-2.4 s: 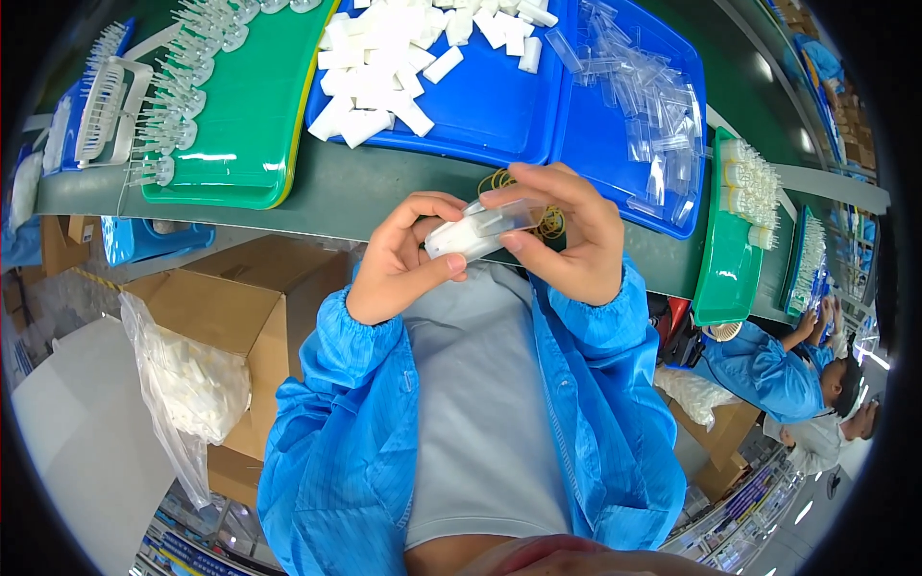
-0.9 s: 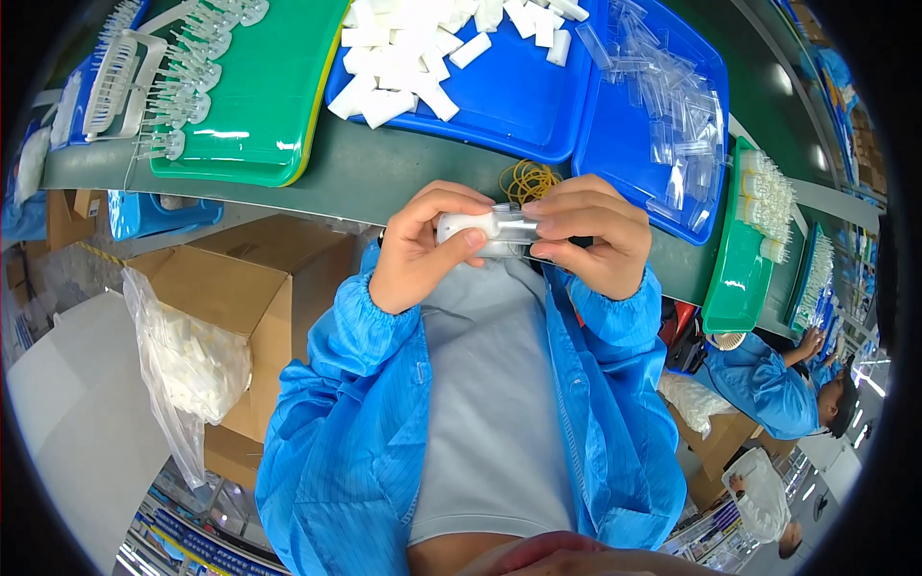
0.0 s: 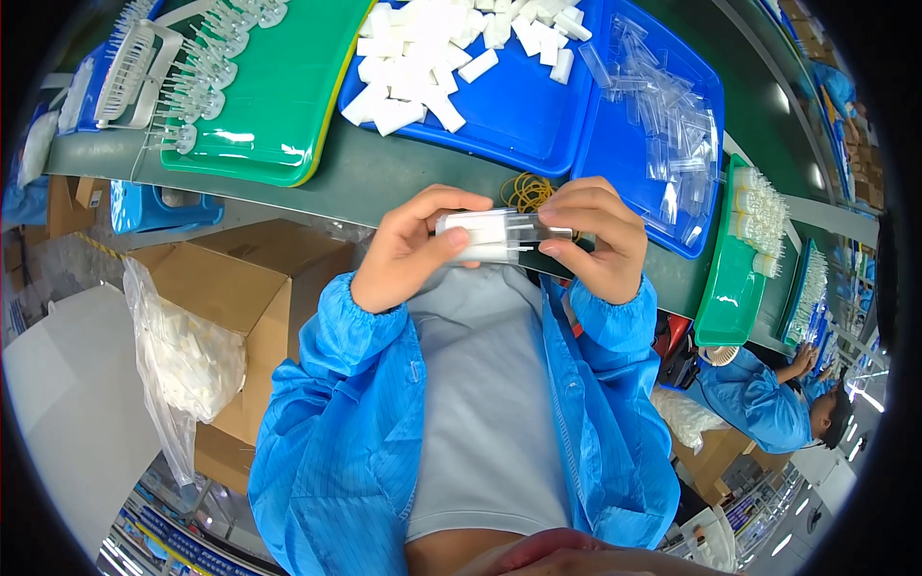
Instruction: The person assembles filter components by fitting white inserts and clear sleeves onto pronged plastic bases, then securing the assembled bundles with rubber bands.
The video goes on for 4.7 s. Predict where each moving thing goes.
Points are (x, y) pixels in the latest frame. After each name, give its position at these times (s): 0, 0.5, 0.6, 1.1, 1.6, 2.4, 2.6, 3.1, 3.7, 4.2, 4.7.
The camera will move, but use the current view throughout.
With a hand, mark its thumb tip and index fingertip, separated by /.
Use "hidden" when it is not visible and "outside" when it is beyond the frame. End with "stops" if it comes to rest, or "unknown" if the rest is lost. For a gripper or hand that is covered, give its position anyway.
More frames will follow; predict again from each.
pronged base with sleeved white inserts: (477, 236) (467, 237) (466, 243) (484, 254) (494, 260) (491, 244) (500, 243) (499, 243) (506, 198) (496, 189) (481, 180)
clear plastic sleeve: (536, 229) (530, 230) (530, 238) (508, 247) hidden hidden hidden hidden hidden hidden hidden
left hand: (470, 234)/(484, 206) (409, 223)/(455, 202) (407, 226)/(457, 208) (423, 238)/(472, 217) (439, 246)/(490, 222) (445, 252)/(483, 206) (468, 272)/(492, 206) (481, 276)/(494, 209) (477, 232)/(470, 205) (453, 200)/(477, 164) (446, 194)/(462, 138)
right hand: (538, 250)/(544, 219) (539, 251)/(547, 212) (539, 257)/(545, 219) (522, 269)/(527, 229) (530, 301)/(515, 247) (491, 282)/(493, 231) (489, 289)/(497, 245) (493, 281)/(500, 243) (533, 201)/(529, 157) (498, 236)/(508, 140) (489, 235)/(502, 122)

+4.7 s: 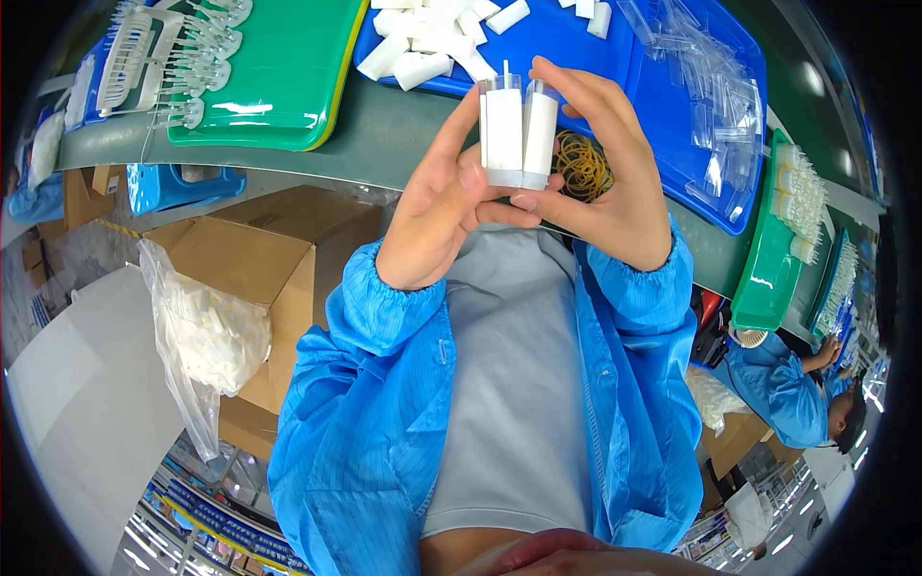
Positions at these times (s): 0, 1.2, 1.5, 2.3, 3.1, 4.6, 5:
pronged base with sleeved white inserts: (517, 137) (505, 162) (508, 163) (515, 163) (488, 166) (448, 157) (475, 183)
yellow rubber band: hidden hidden hidden hidden hidden (615, 141) (626, 169)
left hand: (478, 153)/(493, 92) (465, 149)/(514, 133) (471, 156)/(513, 126) (487, 173)/(515, 141) (517, 203)/(517, 142) (454, 160)/(493, 118) (515, 229)/(518, 128)
right hand: (526, 199)/(540, 71) (518, 221)/(515, 123) (517, 234)/(521, 116) (526, 214)/(535, 115) (544, 192)/(542, 150) (623, 158)/(616, 131) (603, 174)/(628, 150)

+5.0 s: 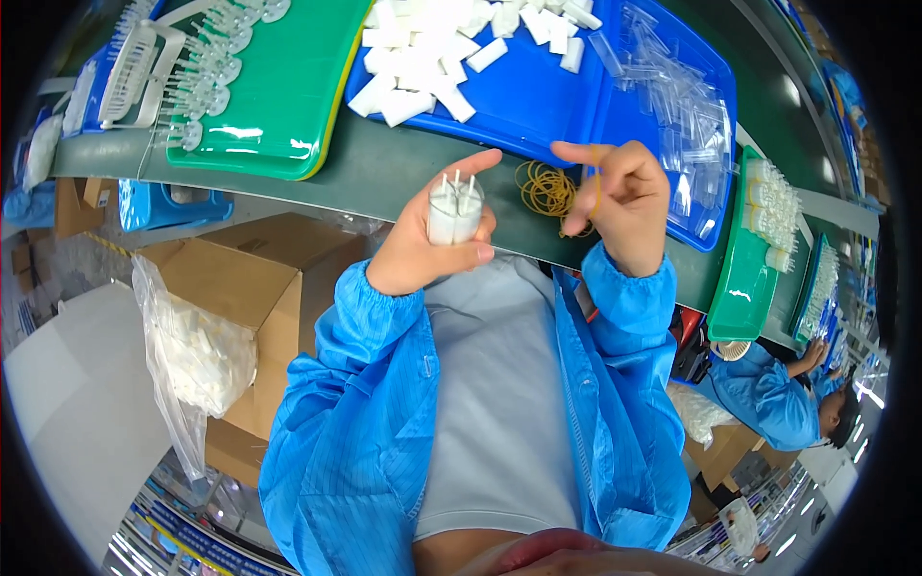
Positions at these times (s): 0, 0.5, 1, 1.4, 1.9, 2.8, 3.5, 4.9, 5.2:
pronged base with sleeved white inserts: (454, 212) (476, 229) (475, 266) (486, 226) (516, 237) (480, 210) (482, 222) (771, 258) (773, 256)
yellow rubber band: (592, 194) (510, 238) (507, 235) hidden hidden (480, 206) (481, 218) hidden hidden
left hand: (491, 254)/(494, 160) (508, 272)/(490, 163) (498, 264)/(492, 186) (486, 225)/(444, 127) (511, 260)/(519, 203) (459, 204)/(501, 195) (480, 234)/(502, 199) (457, 203)/(476, 157) (329, 166)/(332, 120)
right hand: (571, 200)/(594, 177) (509, 265)/(497, 205) (538, 261)/(520, 189) (468, 249)/(466, 196) (503, 228)/(514, 212) (485, 254)/(484, 164) (486, 257)/(484, 179) (764, 262)/(783, 251) (760, 256)/(792, 256)

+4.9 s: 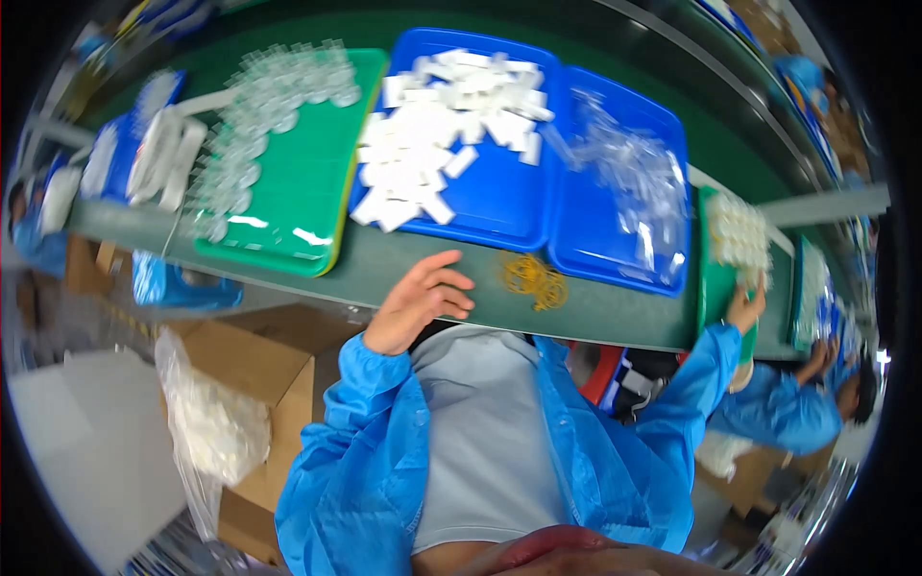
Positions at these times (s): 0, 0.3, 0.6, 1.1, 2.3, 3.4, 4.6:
pronged plastic base: (210, 228) (210, 228) (222, 216) (243, 196) (438, 252) (446, 269) (454, 288)
white filter insert: hidden hidden hidden hidden (510, 224) (498, 262) (493, 284)
left hand: (441, 295)/(455, 254) (337, 271)/(337, 233) (252, 218)/(226, 220) (255, 218)/(232, 202) (418, 267)/(411, 229) (427, 276)/(426, 245) (428, 287)/(437, 258)
right hand: (743, 284)/(759, 267) (734, 280)/(765, 269) (680, 258)/(708, 222) (440, 220)/(444, 192) (527, 236)/(525, 214) (523, 279)/(496, 268) (521, 290)/(499, 277)

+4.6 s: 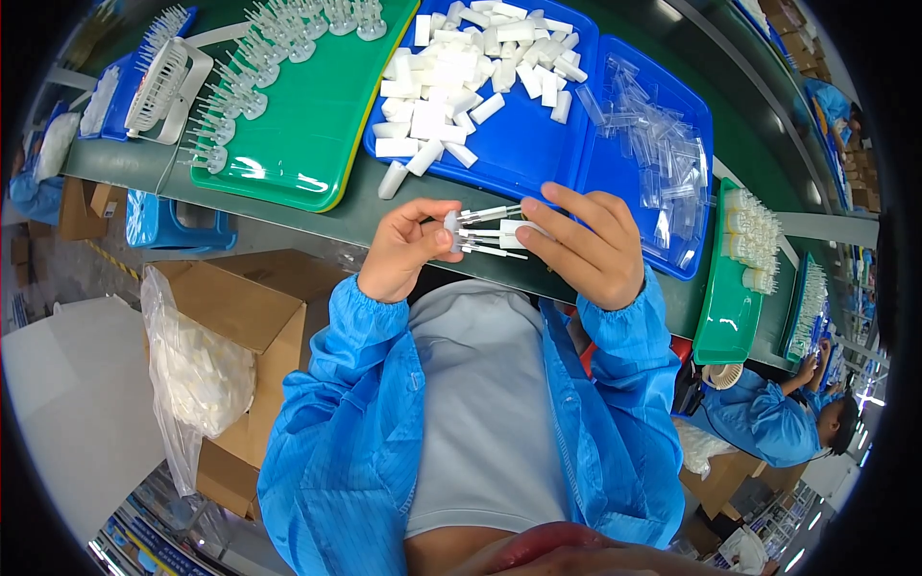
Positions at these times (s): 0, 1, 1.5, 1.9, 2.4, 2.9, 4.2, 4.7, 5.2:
pronged plastic base: (475, 233) (487, 277) (472, 263) (464, 233) (466, 231) (469, 235) (489, 314) (464, 264) (484, 283)
white filter insert: (520, 233) (490, 277) (475, 271) (468, 242) (472, 239) (478, 245) (483, 327) (460, 271) (481, 289)
white filter insert: (425, 157) (425, 157) (429, 152) (539, 177) (539, 184) (542, 218) (491, 311) (468, 260) (489, 279)
white filter insert: (392, 180) (392, 180) (392, 180) (392, 180) (392, 180) (392, 180) hidden (483, 204) (490, 227)
left hand: (446, 230)/(457, 202) (457, 275)/(471, 241) (446, 272)/(457, 232) (439, 252)/(442, 205) (436, 236)/(442, 204) (445, 245)/(441, 215) (452, 320)/(481, 275) (442, 266)/(445, 193) (460, 282)/(475, 229)
right hand: (548, 245)/(530, 226) (515, 249)/(495, 217) (446, 182)/(427, 164) (531, 189)/(539, 166) (551, 200)/(553, 179) (562, 232)/(560, 217) (413, 191)/(388, 182) (490, 215)/(484, 194) (501, 241)/(492, 215)

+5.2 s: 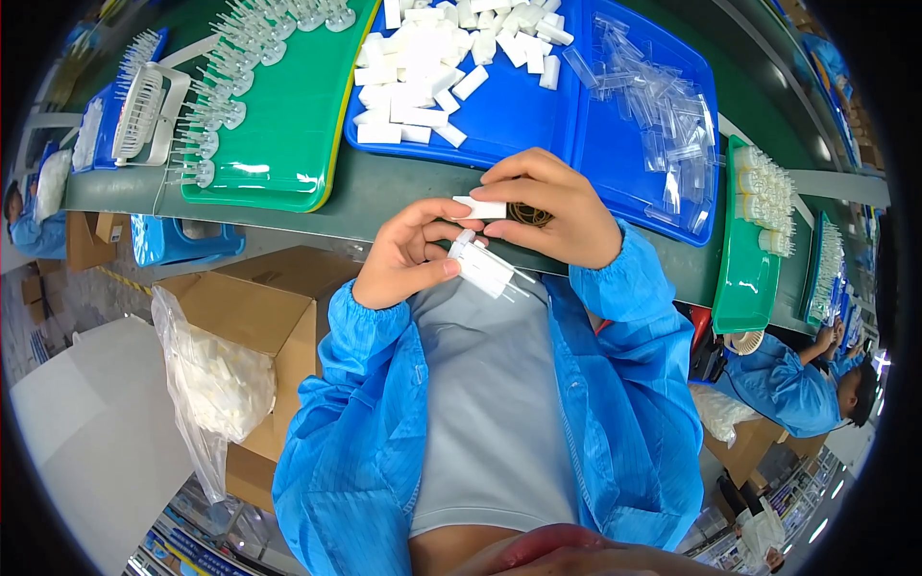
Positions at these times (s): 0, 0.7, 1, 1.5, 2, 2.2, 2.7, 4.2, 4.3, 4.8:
pronged plastic base: (483, 266) (475, 246) (469, 231) (473, 232) (476, 233) (476, 238) (485, 246) (475, 242) (466, 222) (491, 259)
white filter insert: (480, 274) (480, 257) (475, 243) (480, 243) (485, 243) (482, 247) (491, 258) hidden hidden hidden
white filter insert: (480, 209) (508, 191) (557, 202) (554, 213) (541, 217) (530, 224) (516, 227) (475, 244) (464, 223) (490, 267)
white filter insert: hidden hidden hidden hidden hidden hidden hidden (472, 115) (495, 111) (489, 207)
left hand: (458, 268)/(467, 211) (455, 266)/(438, 187) (452, 258)/(409, 178) unknown
right hand: (495, 221)/(483, 195) (533, 203)/(529, 183) (571, 209)/(570, 189) (577, 229)/(569, 209) (572, 237)/(555, 216) (562, 239)/(545, 217) (549, 244)/(531, 223) (484, 128)/(485, 115) (507, 126)/(502, 106) (507, 221)/(494, 195)

